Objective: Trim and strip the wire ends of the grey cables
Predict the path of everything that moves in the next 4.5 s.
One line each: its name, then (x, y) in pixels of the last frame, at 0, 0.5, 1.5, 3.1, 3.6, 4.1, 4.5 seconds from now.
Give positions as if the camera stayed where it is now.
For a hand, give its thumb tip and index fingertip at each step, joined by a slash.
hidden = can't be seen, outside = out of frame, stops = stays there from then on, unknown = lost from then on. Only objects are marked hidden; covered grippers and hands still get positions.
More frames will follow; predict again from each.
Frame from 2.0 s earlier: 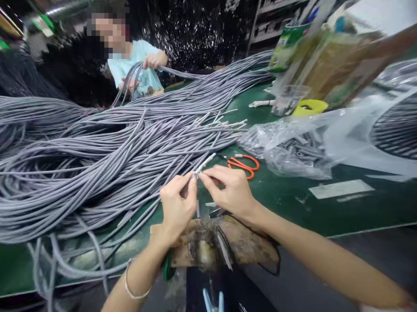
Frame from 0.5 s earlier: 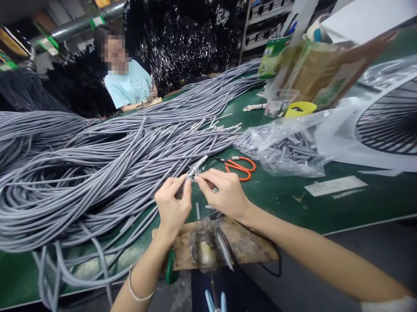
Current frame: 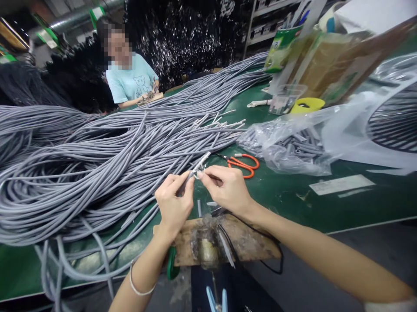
grey cable with stripped end: (193, 174) (192, 174) (193, 174) hidden hidden (206, 169) (189, 173)

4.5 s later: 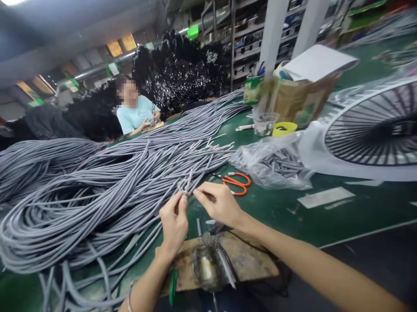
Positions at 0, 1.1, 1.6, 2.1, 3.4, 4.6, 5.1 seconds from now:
thin dark metal pick: hidden hidden hidden hidden hidden (211, 195) (208, 204)
right hand: (195, 191)/(196, 202) (187, 224)/(190, 229) (193, 191)/(194, 194) (196, 190)/(198, 194) (209, 169)/(208, 178) (195, 191)/(202, 204) (198, 195)/(201, 204)

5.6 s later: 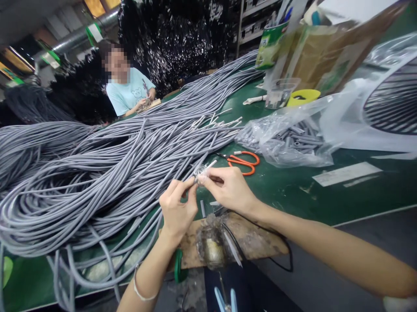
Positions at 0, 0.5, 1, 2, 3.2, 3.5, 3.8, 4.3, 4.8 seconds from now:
thin dark metal pick: (217, 179) (217, 176) (218, 172) (216, 168) (224, 164) (224, 166) (228, 163) (241, 154) (221, 167)
left hand: (192, 184)/(196, 182) (198, 183)/(200, 176) (199, 181)/(192, 170) (202, 179)/(197, 178) (199, 179)/(198, 184) (195, 176)/(195, 173) (203, 181)/(199, 178) (200, 180)/(206, 168) (199, 184)/(188, 159)
right hand: (200, 176)/(211, 190) (231, 139)/(236, 150) (198, 181)/(196, 178) (199, 168)/(204, 169) (197, 180)/(201, 165) (196, 177)/(198, 162) (204, 167)/(209, 157) (214, 153)/(219, 153) (203, 185)/(194, 159)

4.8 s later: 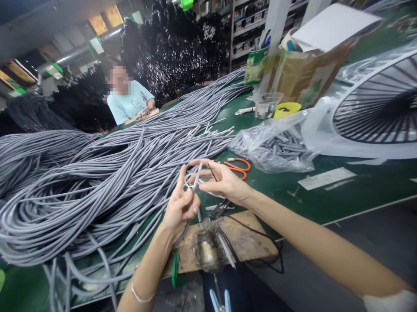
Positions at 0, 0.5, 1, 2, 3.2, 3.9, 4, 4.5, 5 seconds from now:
grey cable with stripped end: (194, 188) (183, 182) (191, 186) (189, 184) (186, 180) (190, 182) (190, 183) (190, 182) (183, 185)
thin dark metal pick: (213, 173) (213, 177) (217, 173) (239, 157) hidden hidden hidden (216, 177) (208, 179)
left hand: (193, 188)/(185, 166) (185, 182)/(186, 185) (192, 184)/(191, 184) (190, 185)/(201, 184) (187, 183)/(189, 178) (190, 185)/(194, 187) (190, 186)/(195, 187) (191, 187)/(193, 183) (182, 182)/(184, 186)
right hand: (197, 189)/(189, 166) (195, 182)/(197, 170) (193, 184)/(190, 167) (216, 157)/(218, 154) (202, 171)/(205, 175) (195, 180)/(198, 187) (194, 181)/(196, 189) (196, 178)/(196, 186) (196, 204)/(204, 211)

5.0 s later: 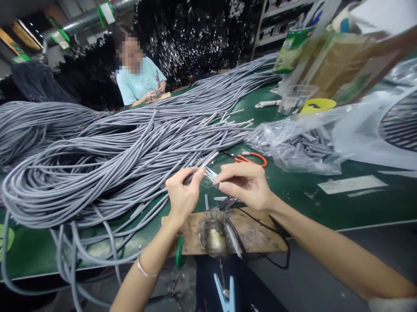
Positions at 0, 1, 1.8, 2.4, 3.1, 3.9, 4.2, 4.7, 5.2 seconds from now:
grey cable with stripped end: (201, 169) (197, 170) (191, 176) (195, 165) (192, 164) (198, 166) (195, 172) stops
thin dark metal pick: (228, 166) (212, 167) (206, 179) (214, 163) (238, 142) (211, 192) (211, 191) (213, 191) (211, 181)
left hand: (197, 166)/(198, 172) (193, 162)/(196, 172) (173, 158)/(178, 167) (201, 166)/(196, 164) (198, 168)/(196, 169) (194, 166)/(196, 163) (180, 159)/(183, 159) (174, 157)/(176, 157) (218, 199)/(211, 162)
right hand: (222, 188)/(224, 197) (195, 167)/(197, 173) (195, 172)/(194, 180) (200, 158)/(202, 167) (228, 133)/(228, 147) (207, 170)/(198, 170) (205, 171)/(198, 176) (203, 173)/(196, 179) (207, 169)/(198, 173)

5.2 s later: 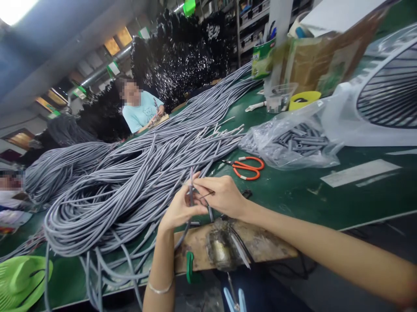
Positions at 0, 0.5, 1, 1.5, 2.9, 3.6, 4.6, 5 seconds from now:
grey cable with stripped end: (191, 188) (162, 180) (194, 183) (204, 174) (197, 192) (196, 190) (192, 188) (191, 183)
thin dark metal pick: (205, 195) (218, 170) (216, 174) (226, 162) (216, 178) hidden (212, 180) hidden
left hand: (210, 211)/(203, 177) (163, 178)/(167, 181) (190, 179)/(194, 183) (146, 177)/(155, 172) (200, 190)/(205, 191) (194, 192)/(198, 190) (195, 187)/(199, 191) (189, 182)/(191, 185)
right hand: (199, 184)/(193, 189) (207, 170)/(206, 176) (200, 172)/(199, 177) (203, 161)/(204, 169) (196, 178)/(207, 188) (193, 179)/(210, 190) (194, 186)/(191, 187) (198, 181)/(197, 181)

